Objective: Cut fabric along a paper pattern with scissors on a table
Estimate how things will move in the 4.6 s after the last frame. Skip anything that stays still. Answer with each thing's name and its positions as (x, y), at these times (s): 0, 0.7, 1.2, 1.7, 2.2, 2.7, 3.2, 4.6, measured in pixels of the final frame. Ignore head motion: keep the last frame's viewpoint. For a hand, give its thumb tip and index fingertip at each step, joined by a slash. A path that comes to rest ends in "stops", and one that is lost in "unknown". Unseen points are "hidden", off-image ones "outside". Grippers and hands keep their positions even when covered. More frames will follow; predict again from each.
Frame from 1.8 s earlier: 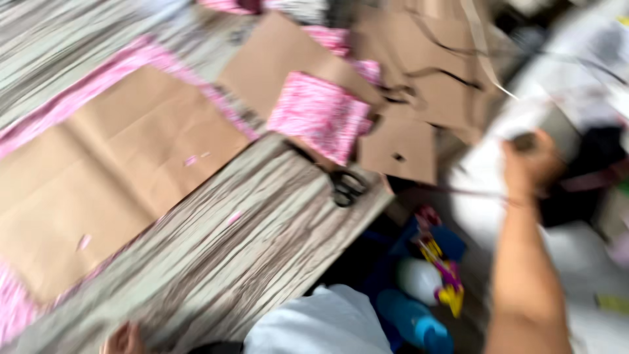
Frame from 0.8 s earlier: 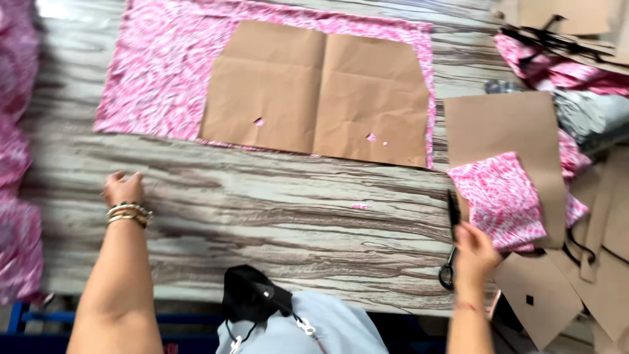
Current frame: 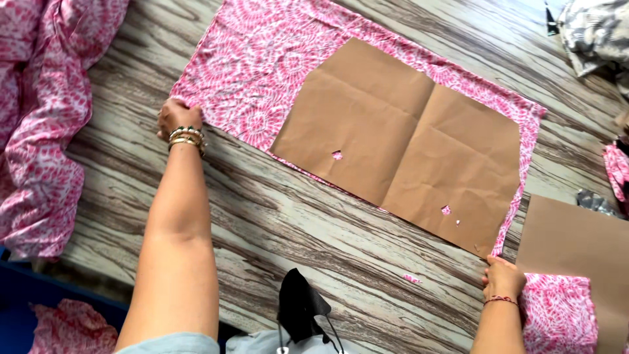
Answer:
large pink patterned fabric: (349, 113) (335, 141) (297, 196) (294, 212) (292, 228) stops
large creased brown paper pattern: (405, 146) (390, 166) (348, 228) (346, 236) (348, 232) (344, 230) (343, 225) (340, 229)
left hand: (197, 110)/(187, 106) (163, 141)/(159, 144) (108, 211)/(104, 217) (87, 222)/(79, 213) (205, 254)/(200, 249) (202, 247)/(193, 240) (195, 246)/(192, 244) (195, 245)/(191, 243)
right hand: (490, 259)/(489, 257) (489, 284)/(492, 285) (447, 349)/(447, 349) outside (433, 346)/(441, 347) (431, 341)/(442, 342) (435, 338)/(439, 340) (445, 326)/(454, 331)

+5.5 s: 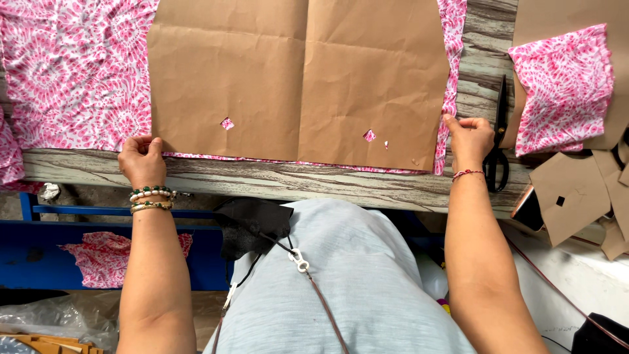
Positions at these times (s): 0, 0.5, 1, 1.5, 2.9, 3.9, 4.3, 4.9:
large creased brown paper pattern: (302, 69) (300, 75) (301, 67) (301, 83) (302, 69) stops
right hand: (447, 116)/(460, 124) (450, 80)/(465, 88) (450, 60)/(472, 64) (453, 21)/(479, 24) (433, 158)/(449, 148) (432, 150)/(441, 149) (430, 152)/(439, 149) (426, 152)/(436, 147)

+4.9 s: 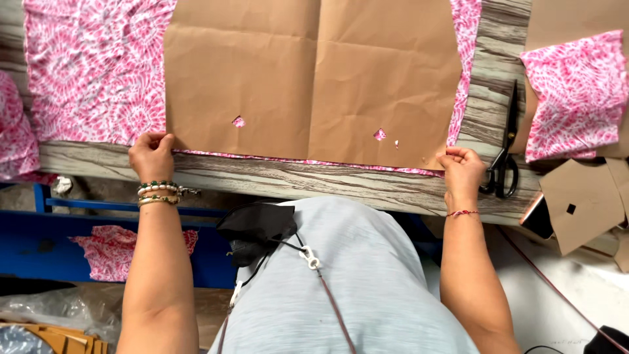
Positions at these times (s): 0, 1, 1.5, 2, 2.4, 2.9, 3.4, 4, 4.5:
small pink fabric piece: (575, 96) (575, 96) (575, 96) (575, 96) (575, 96) (585, 86) (618, 83) (598, 99) (598, 99)
smaller brown paper sheet: (580, 25) (580, 25) (580, 25) (580, 25) (580, 25) outside (627, 14) (601, 44) (601, 44)
round metal weight: hidden hidden hidden hidden hidden hidden (564, 90) (558, 91) (548, 102)
left hand: (172, 137)/(166, 136) (172, 137)/(169, 137) (167, 141)/(167, 143) (264, 117)/(249, 92) (340, 133)/(324, 99) stops
right hand: (439, 154)/(449, 149) (438, 157)/(448, 153) (435, 157)/(446, 154) (434, 157)/(445, 153) (435, 158)/(444, 154) (517, 118)/(559, 100) (605, 90)/(616, 70) (565, 122)/(569, 115) (553, 113)/(567, 105)

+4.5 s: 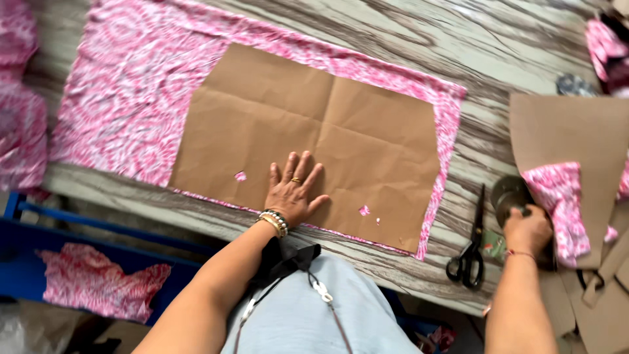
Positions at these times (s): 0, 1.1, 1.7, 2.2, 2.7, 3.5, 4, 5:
round metal weight: (512, 200) (334, 138) stops
black scissors: (473, 244) (473, 244) (473, 244) (473, 239) (468, 241) (443, 302) (417, 302) (412, 291)
left hand: (327, 199)/(320, 165) (323, 199)/(318, 166) (326, 197)/(318, 163) (328, 198)/(319, 166) (327, 197)/(320, 169) (367, 233)/(379, 211) stops
right hand: (516, 210)/(528, 206) (334, 140)/(342, 131) (426, 222)/(435, 221) (452, 269)/(470, 264) (449, 266)/(460, 263) (424, 323)/(431, 334) (395, 325)/(400, 337) (391, 306)/(398, 318)

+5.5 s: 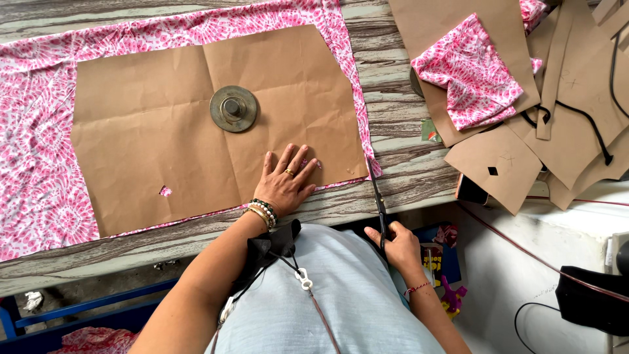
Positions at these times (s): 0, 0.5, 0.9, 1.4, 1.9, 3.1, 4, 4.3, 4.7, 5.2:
black scissors: (378, 206) (377, 192) (375, 181) (372, 170) (370, 162) (368, 135) (366, 128) (368, 127) (385, 120) (389, 103)
right hand: (368, 229)/(384, 240) (364, 218)/(384, 230) (360, 204)/(381, 213) (357, 196)/(379, 205) (355, 187)/(377, 197) (354, 160)/(375, 170) (352, 153)/(372, 164) (355, 152)/(376, 164) (378, 147)/(398, 151) (388, 132)/(407, 132)

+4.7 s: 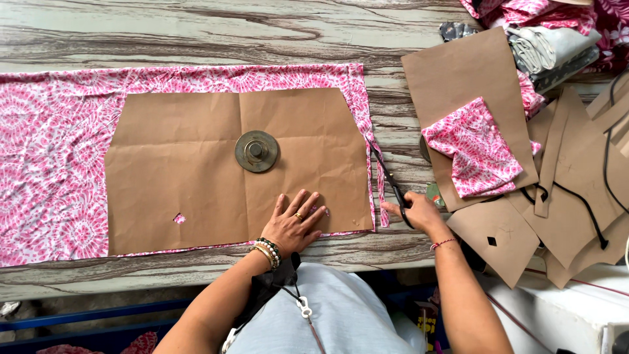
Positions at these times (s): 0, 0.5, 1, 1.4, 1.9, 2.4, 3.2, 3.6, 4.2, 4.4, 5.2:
black scissors: (392, 183) (397, 169) (392, 171) (387, 166) (382, 161) (377, 154) (369, 142) (365, 136) (364, 131) (372, 135) (354, 190)
left hand: (319, 234)/(326, 209) (320, 232)/(327, 207) (320, 233)/(326, 208) (320, 233)/(326, 208) (319, 233)/(326, 207) (319, 234)/(327, 208) (319, 235)/(325, 209) (320, 234)/(326, 209) (321, 235)/(327, 210) (321, 235)/(327, 210) (291, 230)/(294, 211)
right hand: (383, 206)/(401, 212) (394, 193)/(411, 194) (387, 196)/(405, 200) (381, 192)/(400, 195) (371, 184)/(391, 189) (366, 175)/(388, 181) (361, 165)/(381, 171) (355, 158)/(375, 164) (357, 155)/(376, 159) (367, 159)/(384, 167) (362, 213)/(367, 222)

